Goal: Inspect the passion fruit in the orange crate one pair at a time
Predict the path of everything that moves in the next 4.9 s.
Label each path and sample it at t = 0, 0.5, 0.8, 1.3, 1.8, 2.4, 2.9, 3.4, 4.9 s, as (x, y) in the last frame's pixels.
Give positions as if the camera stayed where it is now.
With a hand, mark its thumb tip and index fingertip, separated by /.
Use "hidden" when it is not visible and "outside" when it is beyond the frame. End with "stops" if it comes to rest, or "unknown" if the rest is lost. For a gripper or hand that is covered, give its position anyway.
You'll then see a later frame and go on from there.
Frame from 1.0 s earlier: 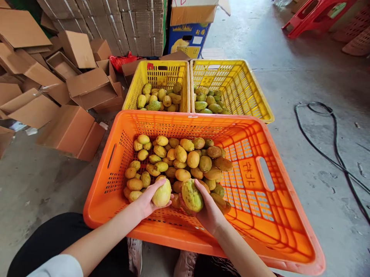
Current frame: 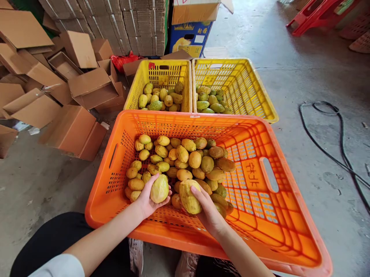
large wrinkled green-yellow passion fruit: (191, 197) (197, 190) (195, 193) (190, 196) (196, 194) (193, 196) (195, 192) (193, 195) (192, 197)
left hand: (159, 174)/(166, 181) (156, 175)/(161, 179) (158, 179)/(166, 183) (166, 181)/(169, 185) (159, 178)/(166, 183) (159, 180)/(166, 186) (165, 180)/(163, 183) (158, 178)/(163, 184) (160, 183)/(164, 187)
right hand: (189, 185)/(185, 181) (199, 177)/(191, 178) (196, 180)/(189, 179) (188, 183)/(184, 182) (198, 179)/(192, 182) (191, 180)/(188, 180) (197, 181)/(188, 181) (194, 180)/(190, 183) (192, 180)/(185, 182)

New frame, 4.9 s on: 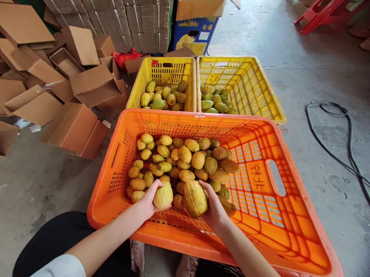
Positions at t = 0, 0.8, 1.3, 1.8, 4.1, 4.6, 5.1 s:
small pale yellow passion fruit: (163, 196) (165, 199) (165, 200) (164, 199) (165, 205) (164, 201) (164, 201)
left hand: (163, 183)/(167, 188) (167, 185)/(170, 189) (167, 185)/(170, 191) (168, 186)/(167, 188) (168, 186)/(168, 192) (168, 186)/(169, 192) (171, 185)/(170, 190)

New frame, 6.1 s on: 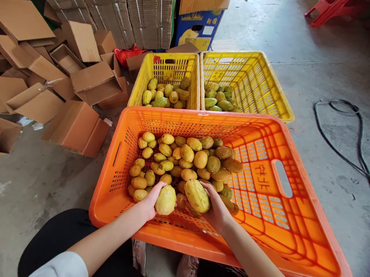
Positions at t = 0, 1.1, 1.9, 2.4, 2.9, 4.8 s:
large wrinkled green-yellow passion fruit: (197, 196) (198, 201) (195, 205) (196, 199) (197, 195) (194, 195)
right hand: (197, 182)/(191, 184) (195, 184)/(189, 186) (188, 186)/(189, 190) (192, 182)/(191, 185) stops

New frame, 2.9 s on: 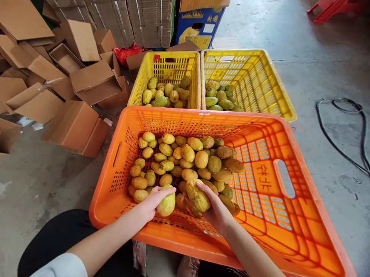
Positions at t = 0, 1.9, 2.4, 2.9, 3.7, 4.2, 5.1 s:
left hand: (174, 188)/(169, 189) (178, 187)/(176, 192) (170, 182)/(172, 188) (168, 184)/(173, 190) (163, 182)/(169, 188) (172, 184)/(171, 188) (164, 182)/(169, 188)

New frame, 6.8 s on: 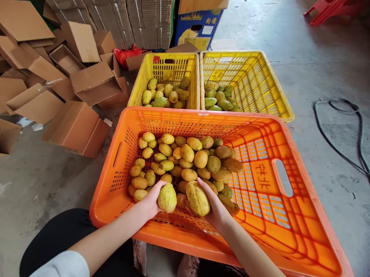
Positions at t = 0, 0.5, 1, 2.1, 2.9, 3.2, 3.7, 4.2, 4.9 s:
left hand: (166, 181)/(170, 188) (173, 184)/(172, 188) (164, 182)/(167, 187) (163, 183)/(169, 190) unknown

